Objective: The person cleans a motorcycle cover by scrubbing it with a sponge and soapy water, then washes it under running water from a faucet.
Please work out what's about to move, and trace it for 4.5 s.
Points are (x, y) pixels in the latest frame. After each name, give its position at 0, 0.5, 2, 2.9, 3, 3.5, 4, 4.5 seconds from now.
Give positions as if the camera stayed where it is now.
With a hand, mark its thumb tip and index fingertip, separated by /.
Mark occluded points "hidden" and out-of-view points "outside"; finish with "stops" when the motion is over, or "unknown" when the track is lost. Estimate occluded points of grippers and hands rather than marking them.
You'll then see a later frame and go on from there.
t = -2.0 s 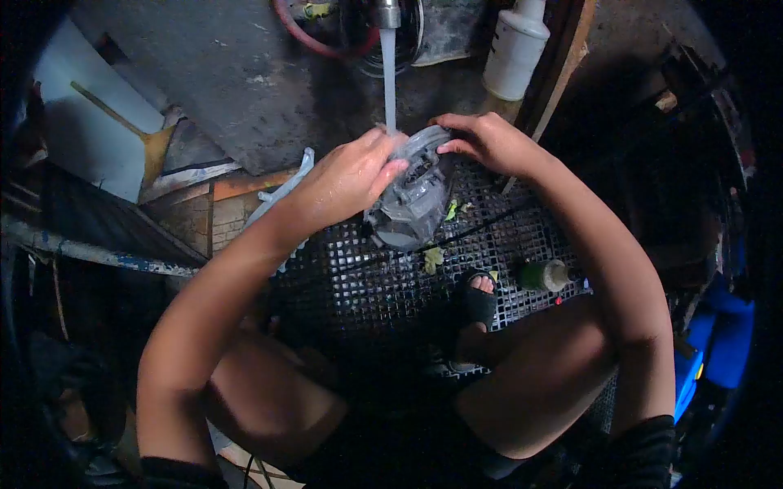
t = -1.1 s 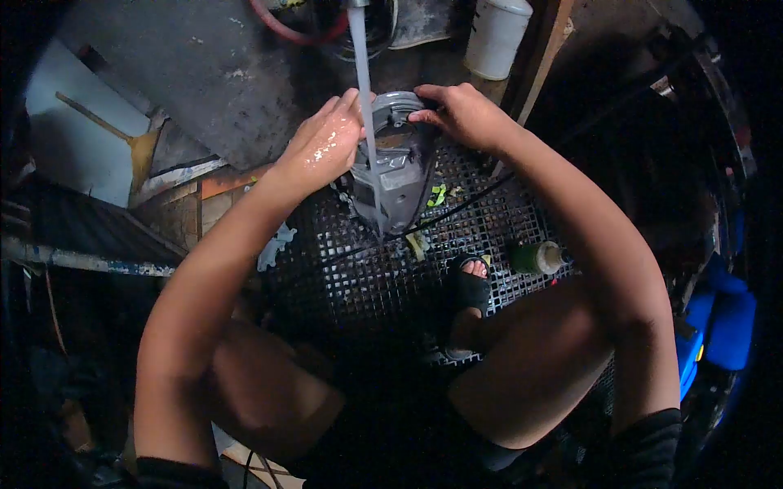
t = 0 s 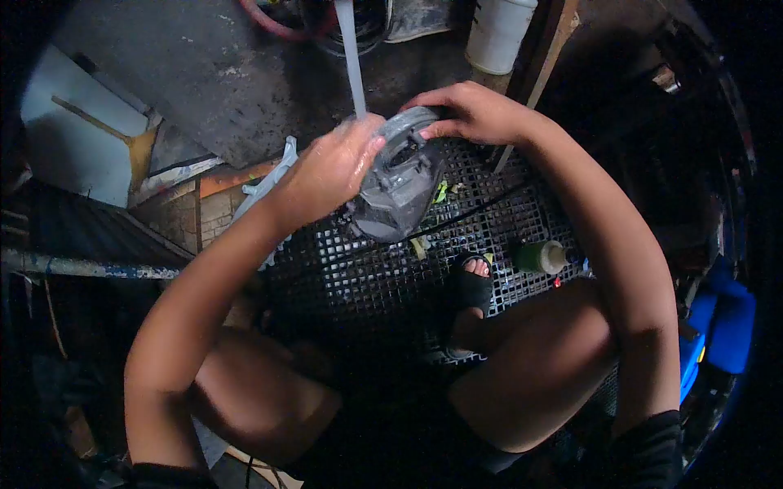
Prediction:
gray metal motorcycle engine cover: (399, 181) (399, 188) (422, 180) (234, 183) (208, 184) (181, 203) (323, 280) (368, 248)
left hand: (379, 144)/(379, 125) (382, 167)/(374, 148) (358, 154)/(339, 129) (148, 183)/(173, 179) (115, 181)/(151, 167) (84, 197)/(111, 201) (239, 110)/(267, 110) (420, 89)/(407, 113)
right hand: (424, 139)/(409, 114) (439, 154)/(408, 119) (526, 87)/(532, 119) (334, 33)/(357, 70) (363, 15)/(359, 56) (289, 34)/(311, 73) (314, 250)/(352, 204) (368, 202)/(398, 175)

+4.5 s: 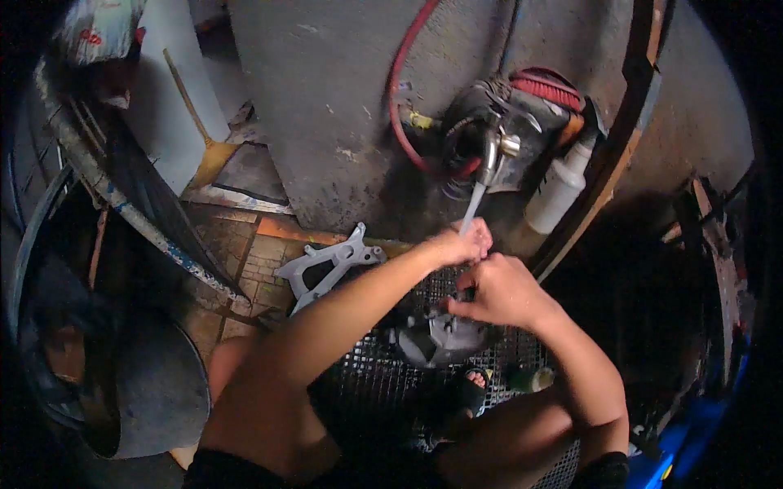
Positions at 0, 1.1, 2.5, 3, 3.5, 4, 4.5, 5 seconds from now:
gray metal motorcycle engine cover: (440, 333) (389, 264) hidden hidden hidden hidden (119, 426) hidden
left hand: (490, 237)/(475, 250) (351, 264)/(345, 236) unknown
right hand: (452, 306)/(470, 295) (381, 265)/(408, 242) (416, 294)/(412, 285) (474, 322)/(471, 310) (474, 329)/(472, 317) (473, 339)/(473, 325) (451, 331)/(453, 315) (422, 305)/(427, 288)

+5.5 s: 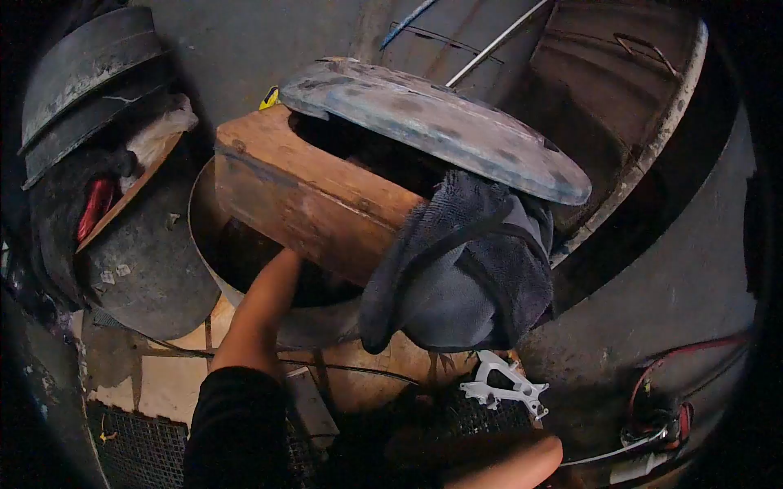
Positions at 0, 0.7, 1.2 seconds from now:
left hand: (334, 228)/(326, 226) (276, 223)/(270, 218) (304, 398)/(292, 392)
right hand: (572, 460)/(577, 454) (565, 465)/(569, 458) (558, 483)/(559, 477)

